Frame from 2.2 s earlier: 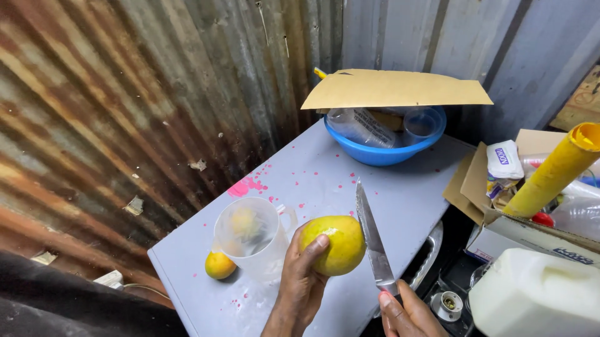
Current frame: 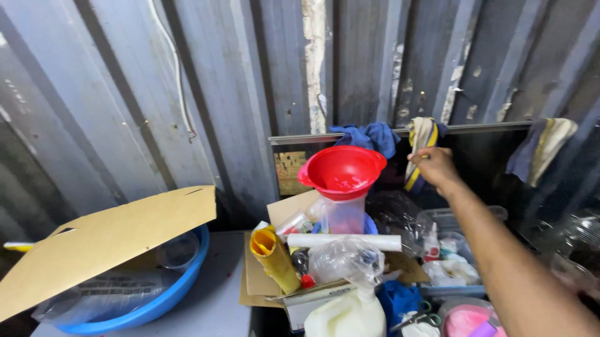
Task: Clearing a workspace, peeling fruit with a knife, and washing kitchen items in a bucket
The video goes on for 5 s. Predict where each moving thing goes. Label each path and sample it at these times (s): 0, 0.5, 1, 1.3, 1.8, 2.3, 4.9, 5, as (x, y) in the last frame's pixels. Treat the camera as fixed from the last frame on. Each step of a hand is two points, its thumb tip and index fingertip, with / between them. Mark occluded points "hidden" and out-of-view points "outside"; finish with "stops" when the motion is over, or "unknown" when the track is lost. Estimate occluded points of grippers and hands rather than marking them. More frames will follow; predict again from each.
striped cream, yellow and navy cloth: (422, 150) (446, 124) outside outside outside outside (432, 215) (432, 215)
right hand: (412, 159)/(418, 154) (451, 112)/(451, 99) (383, 281)/(380, 250) outside outside (305, 308)/(305, 296) outside outside

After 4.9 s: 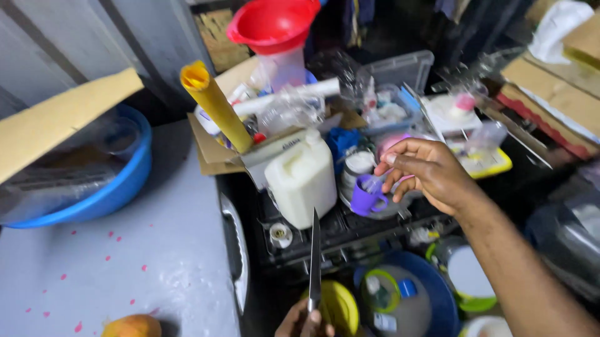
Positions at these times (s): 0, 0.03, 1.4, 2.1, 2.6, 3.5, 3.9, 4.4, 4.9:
kitchen knife: (315, 267) (317, 270) (393, 296) (390, 297) (419, 291) (419, 291) (422, 288) (417, 284) (418, 284)
green scouring pad: hidden hidden (387, 303) (413, 329) (416, 302) (427, 281) (436, 271) (430, 286) (414, 286)
left hand: (316, 311)/(318, 299) (318, 315)/(322, 303) (388, 310)/(387, 310) (384, 301)/(381, 299) (409, 300)/(409, 300) (415, 295)/(417, 298) (416, 296)/(418, 300) (410, 292)/(412, 295) (409, 293)/(411, 297)
right hand: (387, 159)/(384, 164) (393, 174)/(391, 178) (387, 308)/(390, 305) (409, 327)/(411, 324) (414, 300)/(416, 300) (423, 282)/(423, 288) (433, 272)/(433, 278) (430, 291)/(434, 282) (418, 294)/(414, 288)

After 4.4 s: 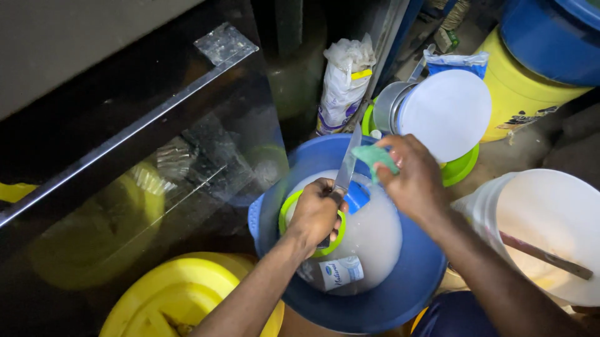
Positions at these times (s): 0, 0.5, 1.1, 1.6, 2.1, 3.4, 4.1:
kitchen knife: (348, 166) (350, 163) (350, 167) (346, 180) (346, 174) (354, 184) (351, 182)
green scouring pad: (375, 159) (345, 173) (346, 177) (360, 152) (363, 142) (356, 183) (346, 189)
left hand: (340, 190)/(346, 195) (338, 194)/(346, 200) (341, 194)/(345, 198) (340, 200)/(346, 205) (336, 196)/(341, 202) (341, 208)/(344, 208) (335, 214)/(334, 222)
right hand: (378, 168)/(380, 144) (359, 186)/(345, 178) (362, 197)/(347, 189) (372, 164)/(361, 155) (373, 148)/(362, 139) (366, 202)/(355, 188) (357, 208)/(341, 190)

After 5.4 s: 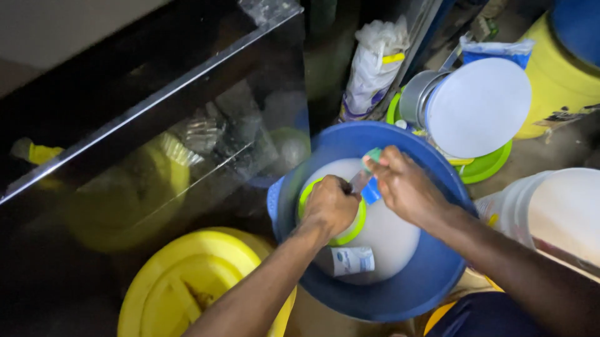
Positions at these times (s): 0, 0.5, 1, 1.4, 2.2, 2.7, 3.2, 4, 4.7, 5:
kitchen knife: (361, 180) (366, 175) (348, 191) (331, 192) (352, 183) (358, 181) (359, 186) (339, 190) (352, 181) (380, 156)
green scouring pad: (373, 157) (389, 149) (404, 198) (380, 228) (358, 163) (354, 172) (376, 165) (392, 182) (368, 191) (369, 174)
left hand: (358, 196)/(354, 198) (362, 196)/(354, 195) (341, 212)/(329, 214) (320, 215)/(322, 225) (355, 204)/(353, 204) (355, 208)/(354, 208) (357, 210)/(355, 209) (325, 212)/(328, 222) (340, 201)/(339, 206) (363, 195)/(369, 205)
right hand: (378, 179)/(368, 167) (395, 156)/(388, 145) (410, 197)/(406, 190) (377, 226)/(373, 216) (370, 182)/(357, 163) (369, 194)/(353, 173) (383, 183)/(375, 164) (395, 195)/(398, 194) (384, 196)/(379, 186) (372, 179)/(378, 176)

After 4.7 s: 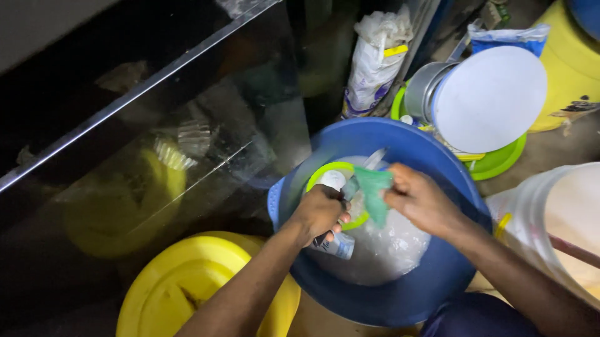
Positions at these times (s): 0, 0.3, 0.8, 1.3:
kitchen knife: (356, 182) (385, 155) (403, 153) (379, 180)
green scouring pad: (374, 192) (374, 175) (385, 167) (397, 146)
left hand: (344, 204)/(343, 208) (367, 197)/(374, 207) (383, 197)/(386, 210) (370, 206)/(372, 219)
right hand: (391, 197)/(385, 186) (376, 180)/(383, 176) (381, 164)/(384, 169) (395, 137)/(396, 143)

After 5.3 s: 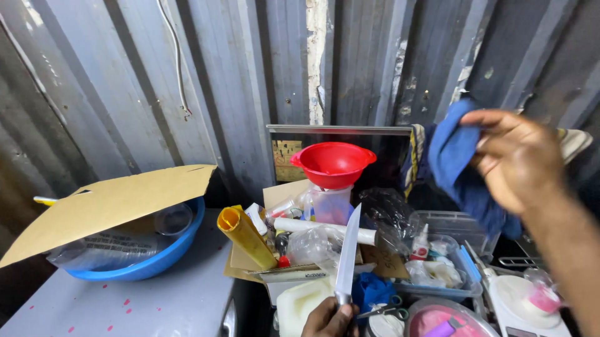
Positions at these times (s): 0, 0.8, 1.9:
kitchen knife: hidden (439, 306) (377, 297)
blue cloth: (461, 168) outside (426, 307)
right hand: (474, 144)/(467, 120) outside/(429, 332) (415, 311)/(414, 333)

